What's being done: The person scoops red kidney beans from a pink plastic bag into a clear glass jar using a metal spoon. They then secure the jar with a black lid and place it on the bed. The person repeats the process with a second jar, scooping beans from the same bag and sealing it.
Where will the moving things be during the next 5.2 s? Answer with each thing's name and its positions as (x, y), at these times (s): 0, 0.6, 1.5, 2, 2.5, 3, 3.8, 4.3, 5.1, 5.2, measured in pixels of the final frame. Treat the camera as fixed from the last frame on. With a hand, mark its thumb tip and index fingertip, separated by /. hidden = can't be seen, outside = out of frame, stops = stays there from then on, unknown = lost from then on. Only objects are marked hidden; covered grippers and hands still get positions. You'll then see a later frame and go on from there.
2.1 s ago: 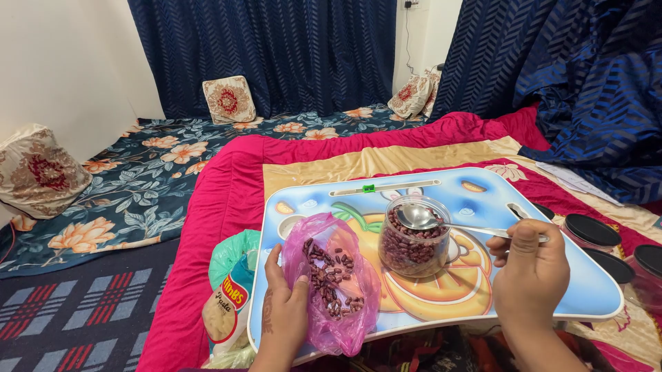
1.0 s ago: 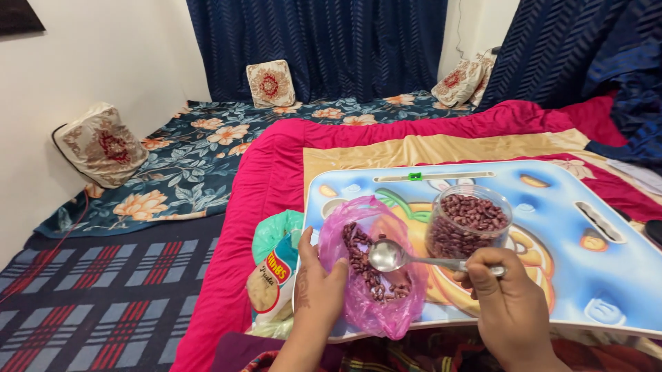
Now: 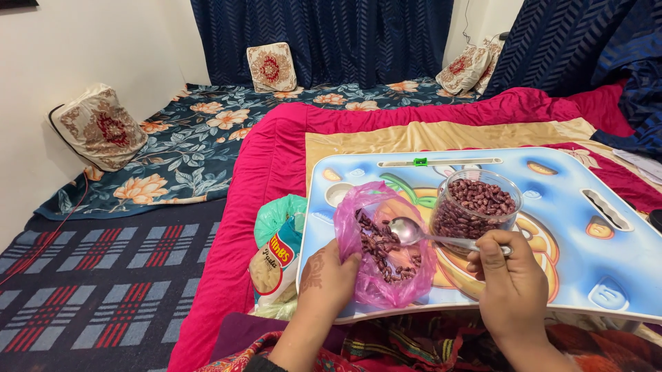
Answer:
metal spoon: (443, 240) (427, 244) (418, 246) (426, 244) (426, 247) (429, 246) (419, 246) (429, 242) (444, 236) (453, 231)
pink plastic bag of kidney beans: (385, 246) (370, 242) (369, 245) (372, 247) (372, 248) (374, 248) stops
left hand: (355, 254)/(347, 253) (348, 245)/(347, 232) (352, 245)/(352, 231) (353, 245)/(353, 232) (355, 245)/(356, 231) (358, 247)/(363, 235) (365, 248)/(370, 240) stops
right hand: (489, 240)/(480, 247) (462, 251)/(457, 257) (464, 250)/(446, 249) (477, 248)/(462, 247) (480, 246)/(464, 249) (483, 244)/(465, 248) (456, 252)/(443, 249) (479, 243)/(462, 245) (510, 237)/(487, 237) (525, 230)/(502, 232)

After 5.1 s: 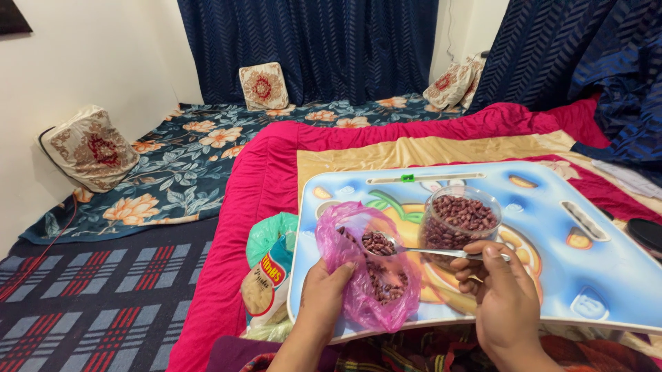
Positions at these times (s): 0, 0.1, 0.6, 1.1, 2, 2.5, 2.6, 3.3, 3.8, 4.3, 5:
metal spoon: (430, 251) (442, 244) (531, 209) (533, 213) (537, 206) (533, 217) (528, 219) (531, 224) (531, 219) (481, 234) (423, 234)
left hand: (352, 265)/(357, 257) (351, 266)/(356, 258) (348, 266)/(354, 259) (348, 266)/(355, 257) (348, 266)/(357, 257) (348, 265)/(359, 259) (348, 265)/(358, 257) (348, 265)/(358, 258) (349, 265)/(358, 257) (343, 266)/(345, 253) (343, 265)/(343, 248)
right hand: (492, 250)/(471, 251) (505, 244)/(484, 246) (591, 221)/(563, 223) (582, 224)/(559, 224) (595, 226)/(574, 222) (590, 227)/(564, 230) (581, 227)/(557, 230) (594, 231)/(565, 234) (604, 227)/(578, 232) (545, 241)/(525, 242) (453, 272)/(437, 260)

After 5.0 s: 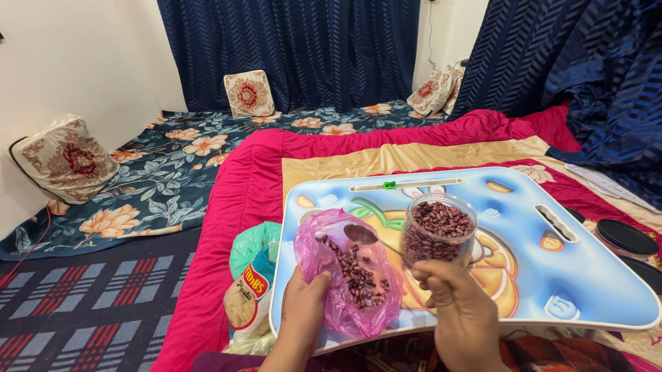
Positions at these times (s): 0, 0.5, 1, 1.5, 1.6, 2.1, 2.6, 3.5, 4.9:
metal spoon: (393, 250) (481, 224) (490, 232) (408, 265) (390, 272) (348, 289) stops
clear glass jar: (439, 234) (439, 234) (439, 234) (439, 234) (439, 234) (439, 234) (438, 238) (457, 255) (443, 251)
left hand: (327, 275)/(327, 257) (325, 276)/(326, 259) (325, 276)/(327, 259) (326, 276)/(326, 259) (323, 275)/(316, 256) (355, 253)/(323, 209) (444, 244)/(402, 203) (467, 253)/(420, 227) (460, 290)/(405, 227)
right hand: (434, 280)/(419, 267) (532, 236)/(513, 231) (556, 236)/(535, 240) (460, 262)/(445, 263) (425, 275)/(420, 278) (448, 253)/(449, 235) (443, 244)/(455, 204) (468, 248)/(467, 213) outside

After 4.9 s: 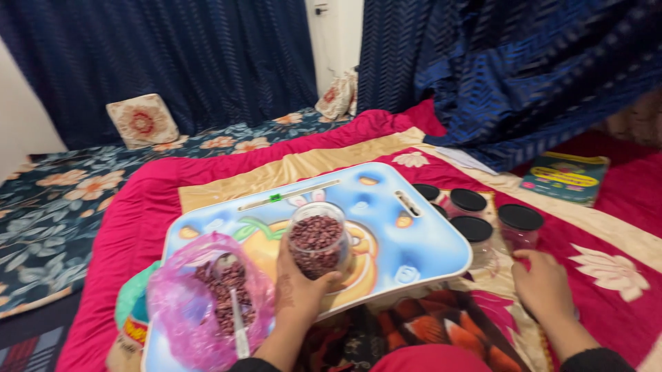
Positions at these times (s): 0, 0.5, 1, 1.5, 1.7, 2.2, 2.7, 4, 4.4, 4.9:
round black lid: hidden (542, 303) (535, 299) (351, 182) (320, 211) (315, 220) (315, 220) (314, 223) (312, 218) (312, 217)
left hand: (338, 277)/(285, 232) (335, 275)/(285, 230) (339, 275)/(285, 233) (340, 277)/(284, 236) (336, 276)/(285, 236) (332, 265)/(282, 232) (322, 261)/(284, 231) (297, 247)/(273, 245) (279, 217)/(267, 215) (285, 222)/(286, 215)
right hand: (520, 266)/(515, 254) (546, 325)/(541, 311) (525, 318)/(547, 306) (362, 189)/(367, 171) (333, 211)/(333, 194) (330, 217)/(335, 190) (333, 215)/(331, 197) (344, 206)/(329, 197) (356, 211)/(350, 213) (341, 212)/(333, 208)

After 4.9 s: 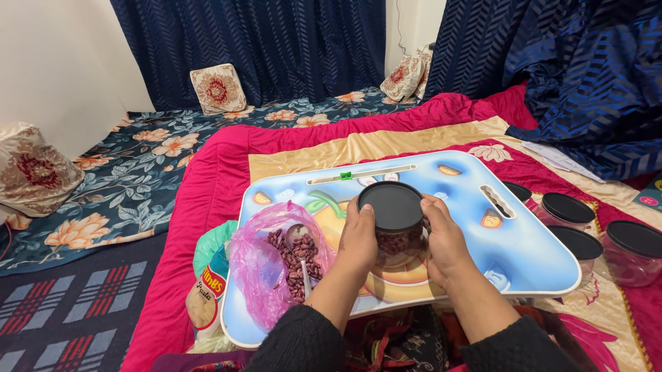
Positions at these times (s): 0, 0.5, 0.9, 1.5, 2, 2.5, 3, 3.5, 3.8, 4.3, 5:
clear glass jar: (394, 232) (390, 231) (396, 229) (420, 224) (453, 219) (581, 248) outside outside stops
round black lid: (392, 206) (389, 204) (403, 201) (439, 193) (471, 190) (628, 223) outside outside stops
clear glass jar: (584, 269) (584, 269) (584, 269) (584, 269) (584, 269) (584, 269) (584, 269) (584, 269) (584, 269) (563, 261) (616, 231)
round black lid: (575, 243) (575, 243) (575, 243) (575, 243) (575, 243) (575, 243) (575, 243) (575, 243) (575, 243) (567, 243) (651, 230)
left hand: (365, 208)/(362, 200) (356, 210)/(354, 209) (334, 220)/(367, 209) (420, 230)/(384, 198) (430, 271)/(411, 234) (447, 306)/(431, 240) (412, 276)/(419, 244) (414, 282)/(422, 247) (417, 286)/(424, 250) stops
right hand: (425, 206)/(414, 199) (417, 197)/(406, 186) (391, 230)/(428, 185) (424, 215)/(458, 187) (442, 208)/(494, 190) (578, 235)/outside outside outside (561, 272)/(613, 246) (538, 254)/(577, 249) (605, 237)/(661, 242)

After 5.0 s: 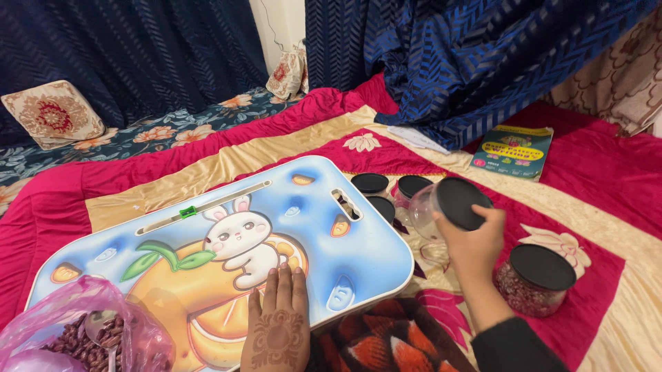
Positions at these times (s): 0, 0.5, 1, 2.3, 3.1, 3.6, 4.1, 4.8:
metal spoon: (110, 353) (110, 353) (110, 353) (110, 353) (138, 344) (141, 344) (162, 339) (168, 337)
pink plastic bag of kidney beans: (85, 333) (85, 333) (85, 333) (85, 333) (121, 346) (137, 349) (138, 344) (132, 335)
clear glass jar: (439, 213) (256, 294) (159, 319) (84, 368) stops
round black lid: (463, 204) (277, 249) (210, 278) (241, 278) stops
left hand: (296, 311)/(297, 271) (299, 326)/(224, 257) (232, 340)/(143, 290) outside outside outside outside outside/(120, 358)
right hand: (438, 215)/(476, 209) (272, 292)/(297, 237) (241, 231)/(249, 245) (238, 262)/(228, 235) (133, 365)/(141, 361) (155, 353)/(160, 347) (183, 347)/(184, 341) (181, 361)/(183, 363)

